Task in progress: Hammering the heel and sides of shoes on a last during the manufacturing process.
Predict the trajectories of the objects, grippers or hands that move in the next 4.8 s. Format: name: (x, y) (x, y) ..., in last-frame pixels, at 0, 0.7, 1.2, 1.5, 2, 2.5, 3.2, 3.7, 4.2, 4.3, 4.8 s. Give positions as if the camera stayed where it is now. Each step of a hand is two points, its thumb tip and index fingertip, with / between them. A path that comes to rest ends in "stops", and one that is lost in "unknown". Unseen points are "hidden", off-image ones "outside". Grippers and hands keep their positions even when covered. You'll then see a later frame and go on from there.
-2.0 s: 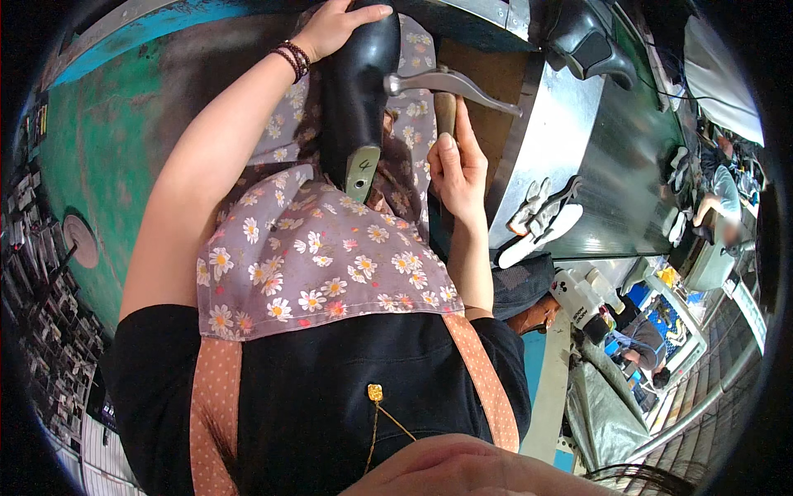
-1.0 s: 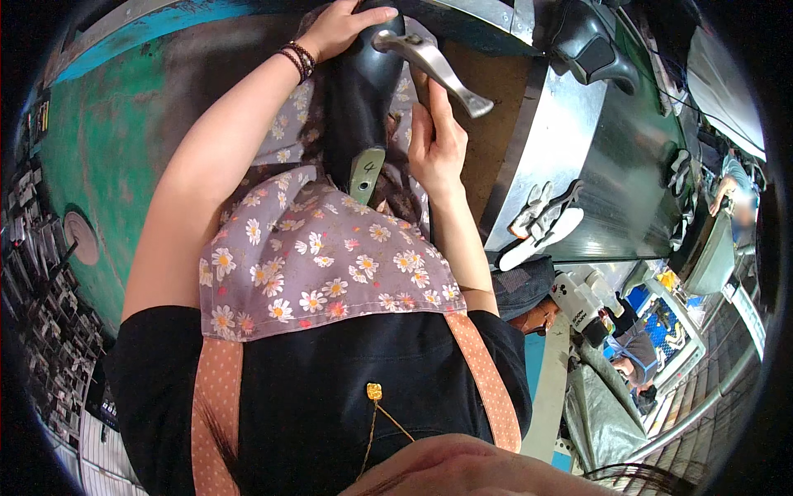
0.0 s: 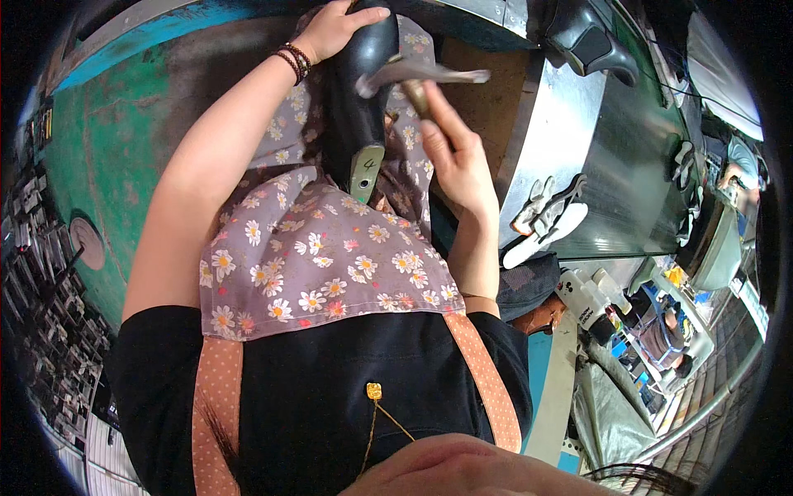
cobbler's hammer with wooden handle: (413, 84) (414, 102) (413, 107) (430, 111) (389, 99) (386, 101) (378, 116) (373, 122) (366, 111) (362, 108) (355, 95)
black leather boot on green last: (357, 99) (360, 94) (363, 87) (399, 108) hidden hidden hidden hidden hidden hidden hidden
left hand: (377, 16)/(376, 18) (375, 16)/(372, 15) (376, 13)/(373, 15) (353, 19)/outside unknown
right hand: (422, 126)/(428, 86) (419, 142)/(426, 105) (407, 139)/(421, 109) (421, 139)/(436, 115) (389, 131)/(400, 98) (391, 129)/(397, 98) (382, 137)/(378, 109) (380, 151)/(372, 123) (373, 142)/(364, 110) (369, 137)/(361, 107) (364, 117)/(361, 85)

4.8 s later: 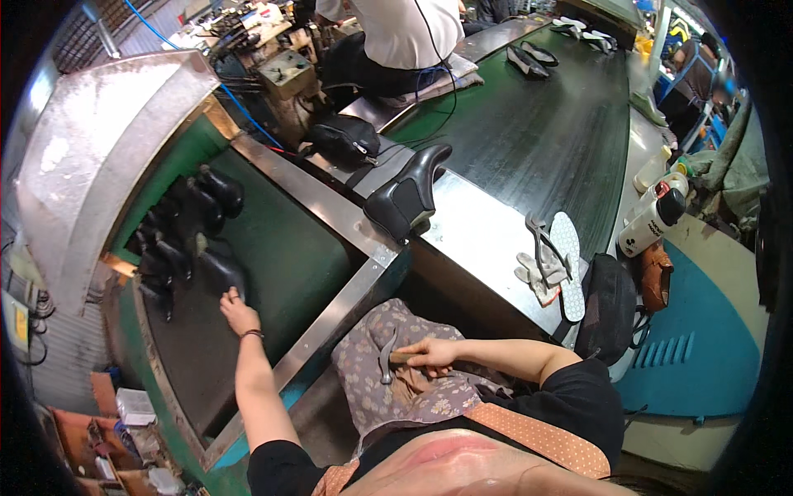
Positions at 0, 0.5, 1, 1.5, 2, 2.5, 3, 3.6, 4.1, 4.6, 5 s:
cobbler's hammer with wooden handle: (395, 358) (410, 359) (421, 369) (401, 386) (409, 382) (419, 375) (447, 332) (470, 383) (421, 392) (411, 422) (383, 405)
black leather boot on green last: (221, 268) (215, 325) (370, 482) outside (438, 445) (428, 442) (415, 455) (395, 452) (401, 449) (422, 443) (406, 420)
left hand: (239, 301)/(234, 287) (177, 328)/(174, 330) (243, 434)/(235, 410) (335, 459)/(353, 432) (326, 376)/(364, 357) (364, 369)/(378, 364) (354, 383)/(376, 376) (354, 380)/(378, 374) (365, 374)/(385, 370) (367, 362)/(383, 365) (349, 344)/(364, 348)
right hand: (410, 363)/(394, 351) (425, 370)/(411, 351) (434, 381)/(430, 366) (416, 405)/(410, 404) (422, 408)/(406, 399) (428, 399)/(427, 394) (448, 367)/(438, 357) (470, 392)/(456, 390) (450, 403)/(439, 399) (442, 418)/(413, 416) (414, 403)/(384, 400)

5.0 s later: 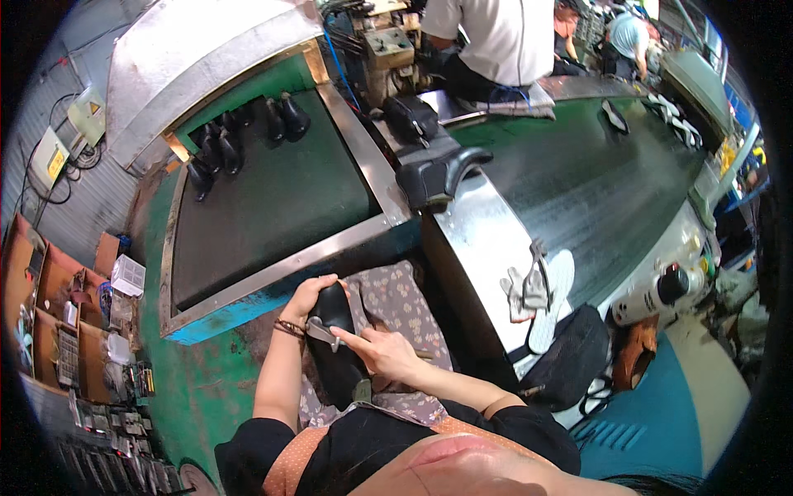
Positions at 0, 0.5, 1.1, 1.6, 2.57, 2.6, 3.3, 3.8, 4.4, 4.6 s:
cobbler's hammer with wooden handle: (331, 335) (360, 283) (374, 304) (378, 297) (408, 288) (404, 287) (385, 289) (368, 297) (356, 297) (353, 291)
black leather boot on green last: (337, 345) (335, 343) (342, 338) (351, 318) (347, 306) (346, 305) (346, 307) (346, 308) stops
left hand: (332, 277)/(343, 288) (311, 289)/(319, 298) (326, 362)/(327, 347) (344, 330)/(333, 321) (385, 348)/(366, 350) (385, 347)/(366, 350) (386, 343)/(373, 351) (390, 338)/(378, 348) (396, 336)/(388, 342) (397, 334)/(391, 338)
right hand: (358, 350)/(334, 329) (361, 303)/(366, 298) (358, 325)/(371, 321) (371, 318)/(381, 312) (401, 310)/(400, 308) (398, 310)/(397, 307) (397, 314)/(388, 288) (387, 319)/(372, 297) (382, 316)/(361, 291) (374, 311)/(355, 291)

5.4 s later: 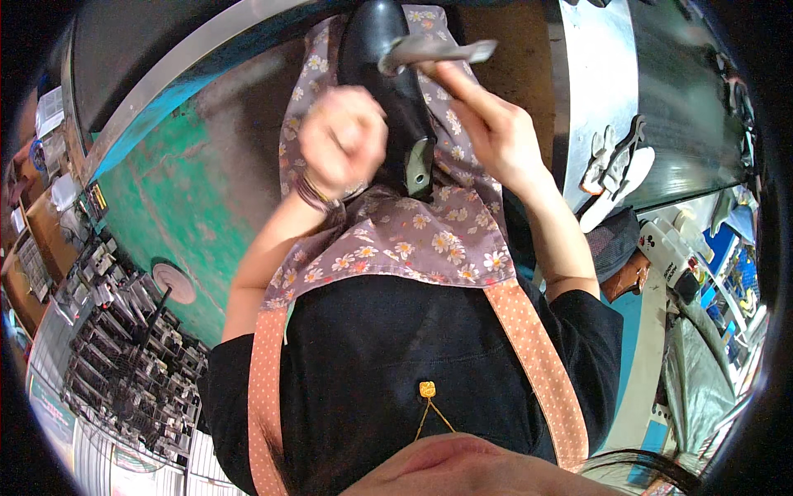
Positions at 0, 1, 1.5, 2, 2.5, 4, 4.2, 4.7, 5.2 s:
cobbler's hammer with wooden handle: (429, 62) (458, 77) (418, 76) (394, 57) (429, 72) (451, 84) (440, 75) (384, 62) (440, 66)
left hand: (381, 120)/(373, 129) (393, 7)/(389, 5) (394, 8)/(391, 9) (397, 5)/(391, 7) (398, 10)/(393, 11) (398, 4)/(381, 6) (399, 4)/(382, 9) (403, 2)/(392, 5) (403, 2)/(390, 7)
right hand: (452, 109)/(441, 66) (480, 128)/(474, 82) (461, 124)/(438, 77) (443, 107)/(409, 68) (468, 117)/(443, 76) (474, 129)/(470, 91) (469, 123)/(458, 81) (433, 104)/(401, 70) (467, 108)/(458, 69)

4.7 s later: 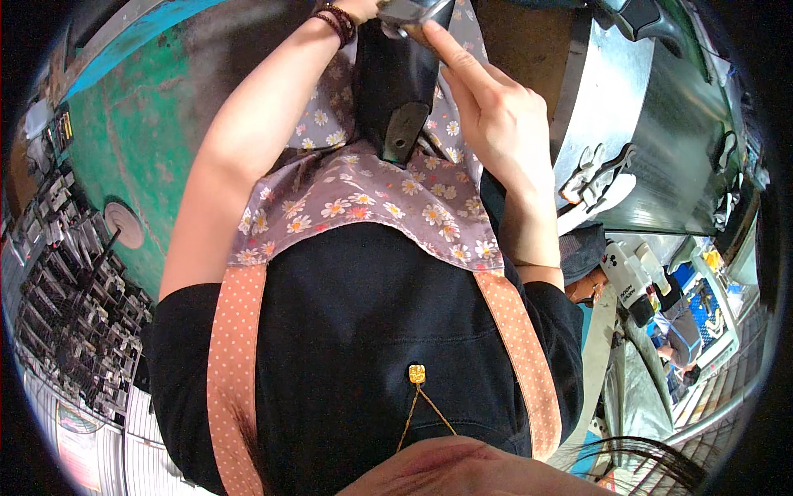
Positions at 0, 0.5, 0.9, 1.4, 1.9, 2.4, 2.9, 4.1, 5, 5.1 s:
cobbler's hammer with wooden handle: (415, 22) (466, 44) (497, 73) (464, 66) (458, 10) (425, 10) (411, 14) (423, 35) (421, 43) (427, 49)
black leather boot on green last: (396, 64) (398, 56) (400, 65) (390, 40) (380, 43) (385, 51) (378, 54) hidden hidden hidden
right hand: (451, 77)/(431, 34) (480, 91)/(485, 52) (489, 119)/(503, 88) (464, 101)/(473, 71) (458, 59)/(468, 20) (431, 57)/(430, 17) (420, 58)/(417, 22) (425, 66)/(438, 42) (424, 73)/(434, 53) (429, 75)/(440, 54)

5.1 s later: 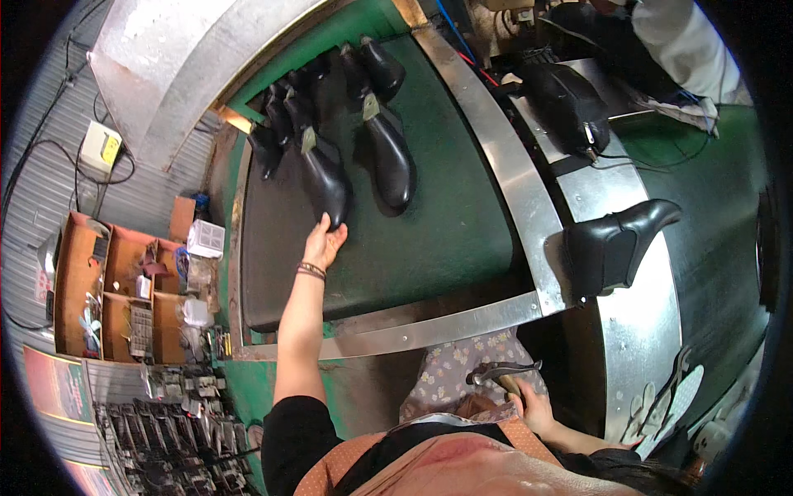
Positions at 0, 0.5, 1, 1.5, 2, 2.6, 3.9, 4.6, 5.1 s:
cobbler's hammer with wooden handle: (506, 378) (520, 391) (526, 394) (512, 375) (500, 366) (500, 370) (517, 422) (493, 432) (509, 423)
black leather boot on green last: (325, 180) (322, 132) (323, 118) (319, 120) (319, 120) (319, 120) (319, 120) (319, 120) hidden
black leather boot on green last: (389, 155) (389, 155) (389, 155) (389, 155) (390, 174) (356, 354) (439, 425) (454, 453) (459, 436)
left hand: (323, 215)/(332, 218) (313, 163)/(319, 163) (343, 144)/(311, 144) (421, 207)/(404, 169) (391, 220)/(385, 188) (254, 314)/(249, 291) (421, 365)/(436, 346) (445, 394)/(465, 381) (439, 370)/(463, 364)
right hand: (509, 398)/(515, 379) (520, 410)/(527, 392) (524, 410)/(530, 393) (513, 395)/(521, 375) (505, 385)/(510, 368) (502, 387)/(504, 373) (508, 449)/(505, 441) (496, 453)/(494, 431) (511, 447)/(517, 426)

